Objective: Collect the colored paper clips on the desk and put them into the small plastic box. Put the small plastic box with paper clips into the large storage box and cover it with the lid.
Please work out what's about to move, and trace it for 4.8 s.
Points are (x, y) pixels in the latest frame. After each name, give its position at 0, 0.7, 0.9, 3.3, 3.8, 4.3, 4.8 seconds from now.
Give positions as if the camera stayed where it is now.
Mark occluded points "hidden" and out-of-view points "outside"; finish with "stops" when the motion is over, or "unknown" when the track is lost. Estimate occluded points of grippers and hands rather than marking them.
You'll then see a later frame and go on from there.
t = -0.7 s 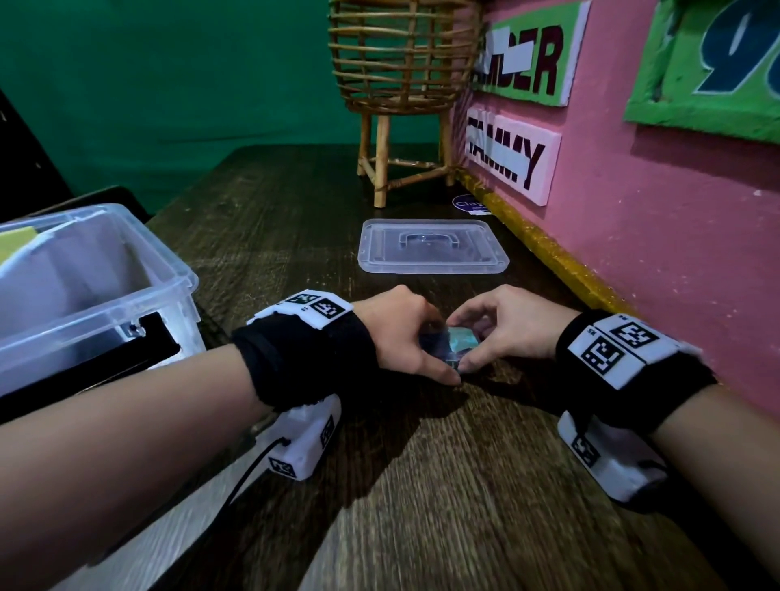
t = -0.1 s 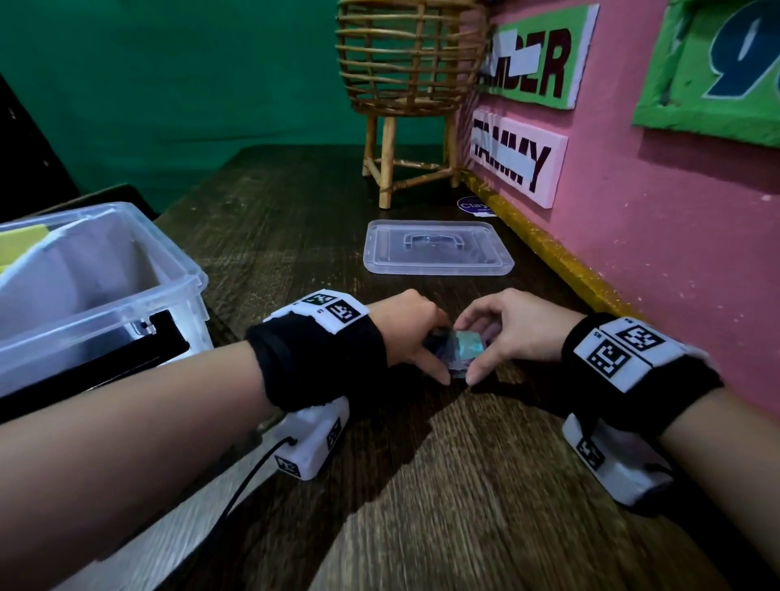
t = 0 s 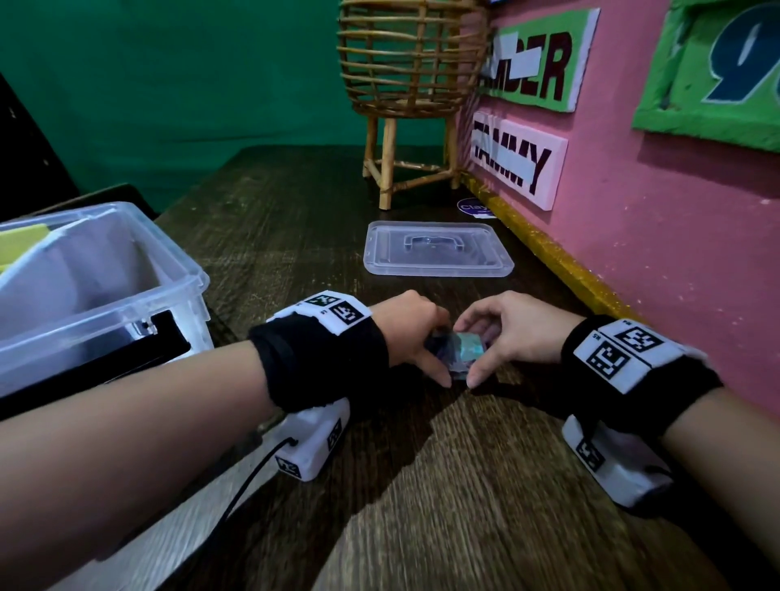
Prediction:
clear storage box lid with black handle: (436, 249) (436, 249) (436, 249) hidden hidden hidden (22, 275)

